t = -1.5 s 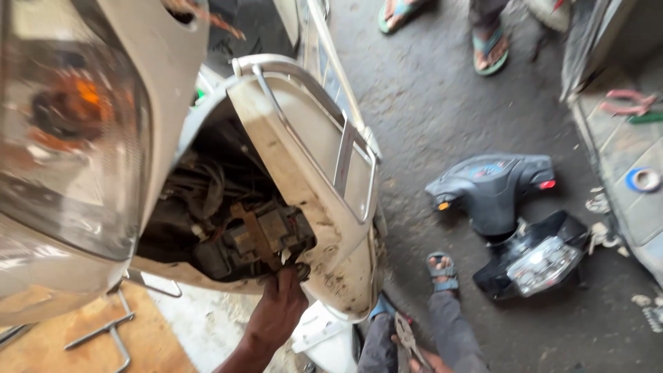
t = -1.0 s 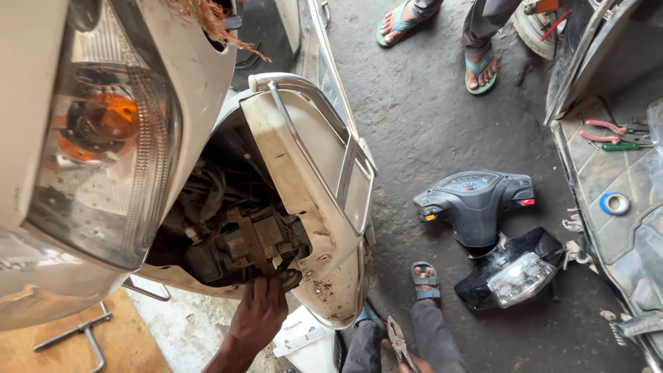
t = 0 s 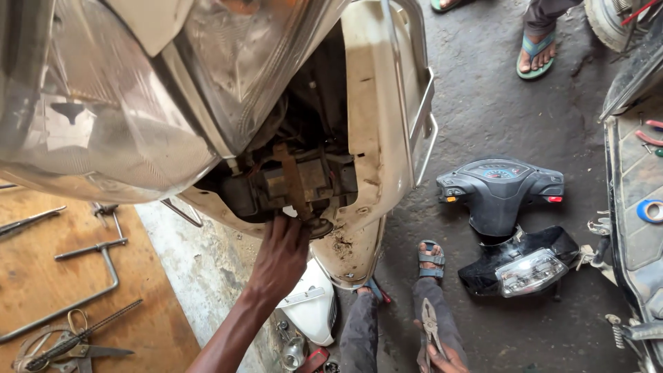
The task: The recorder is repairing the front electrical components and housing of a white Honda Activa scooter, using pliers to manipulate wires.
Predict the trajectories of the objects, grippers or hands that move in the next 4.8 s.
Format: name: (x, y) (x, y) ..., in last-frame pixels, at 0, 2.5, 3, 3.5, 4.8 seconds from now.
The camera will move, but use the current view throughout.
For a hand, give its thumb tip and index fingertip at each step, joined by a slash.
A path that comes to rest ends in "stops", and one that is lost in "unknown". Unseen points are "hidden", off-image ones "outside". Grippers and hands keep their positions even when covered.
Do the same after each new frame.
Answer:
white Honda Activa scooter: (238, 114) (238, 114) (238, 114) (238, 114) outside
left hand: (301, 240)/(304, 226) (319, 187)/(315, 176) unknown

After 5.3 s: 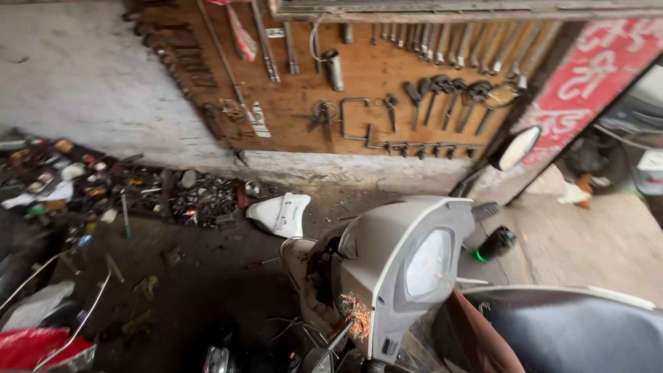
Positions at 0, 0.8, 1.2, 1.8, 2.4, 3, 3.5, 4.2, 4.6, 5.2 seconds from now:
white Honda Activa scooter: (420, 285) (441, 257) (437, 285) (432, 281) (423, 289) (414, 297) (424, 289) (427, 273) (426, 272) (418, 269)
right hand: (369, 226)/(363, 221) (391, 237)/(381, 226) (418, 247)/(415, 245) (438, 231)/(435, 234) (391, 301)/(383, 302) (410, 283)/(403, 282) (415, 234)/(424, 213) (429, 232)/(433, 218) stops

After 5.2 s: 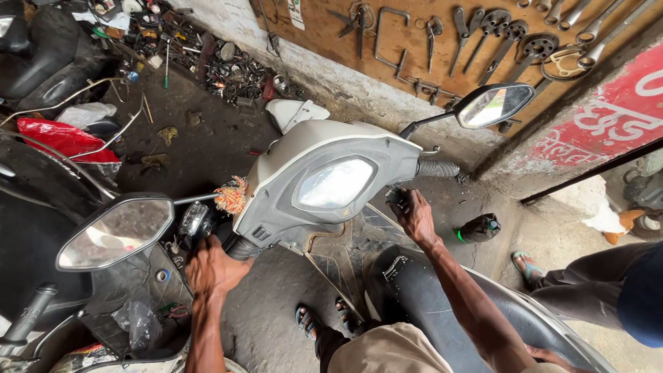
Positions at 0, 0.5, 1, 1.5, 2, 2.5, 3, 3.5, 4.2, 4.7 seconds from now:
white Honda Activa scooter: (342, 223) (342, 221) (342, 221) (341, 221) (332, 220) (328, 214) stops
black-headed ignition key: (398, 199) (398, 197) (398, 198) (393, 197) (380, 205) stops
left hand: (249, 259)/(217, 243) (249, 259)/(216, 243) (248, 258)/(216, 243) (261, 264)/(228, 250) (368, 207)/(375, 199) (371, 210)/(376, 196) (376, 210)/(377, 200) stops
right hand: (389, 205)/(401, 193) (390, 203)/(404, 195) (389, 204)/(403, 195) (413, 191)/(431, 142) (406, 191)/(420, 177) (407, 189)/(420, 173) (407, 194)/(419, 176) (405, 197)/(417, 179) (406, 196)/(417, 182) (404, 194)/(415, 169)

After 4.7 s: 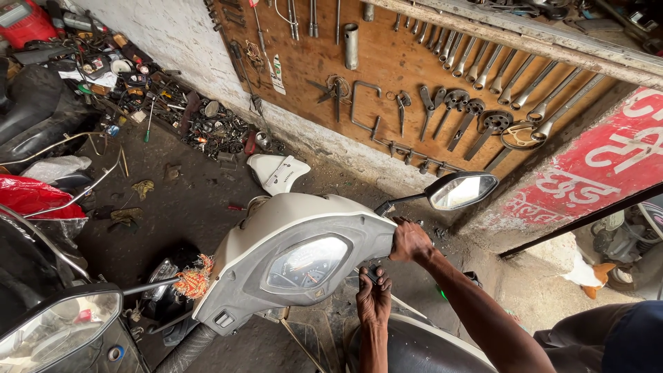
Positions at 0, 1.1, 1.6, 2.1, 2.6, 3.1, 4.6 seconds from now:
white Honda Activa scooter: (311, 278) (310, 280) (309, 282) (305, 287) (300, 285) (296, 285) (292, 289)
black-headed ignition key: (371, 271) (369, 273) (369, 277) (367, 278) (367, 275) (366, 276) (351, 284)
left hand: (361, 277)/(365, 270) (359, 278)/(365, 269) (357, 280)/(365, 271) (349, 282)/(356, 272) (350, 283)/(353, 274) (354, 285)/(355, 275) (344, 291)/(344, 279)
right hand: (391, 255)/(400, 227) (393, 256)/(402, 239) (391, 254)/(398, 237) (380, 259)/(377, 226) (369, 262)/(371, 227) (363, 261)/(370, 229) (366, 262)/(369, 237)

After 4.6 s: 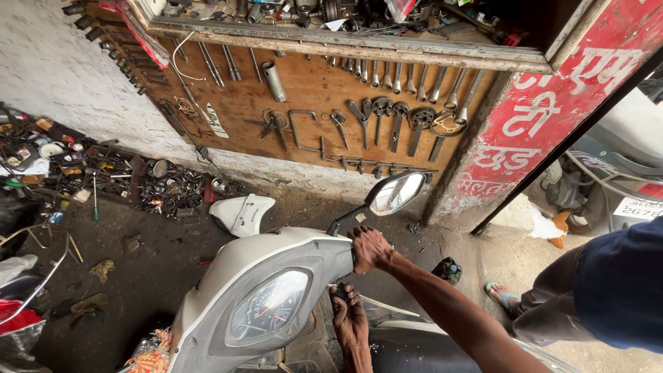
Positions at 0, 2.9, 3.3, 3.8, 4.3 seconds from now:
white Honda Activa scooter: (285, 311) (294, 320) (283, 348) outside outside
black-headed ignition key: (340, 292) (348, 267) stops
left hand: (337, 299)/(336, 286) outside outside outside outside
right hand: (356, 262)/(353, 236) (378, 221)/(378, 187) (387, 237)/(397, 197) (450, 350)/(463, 316) outside

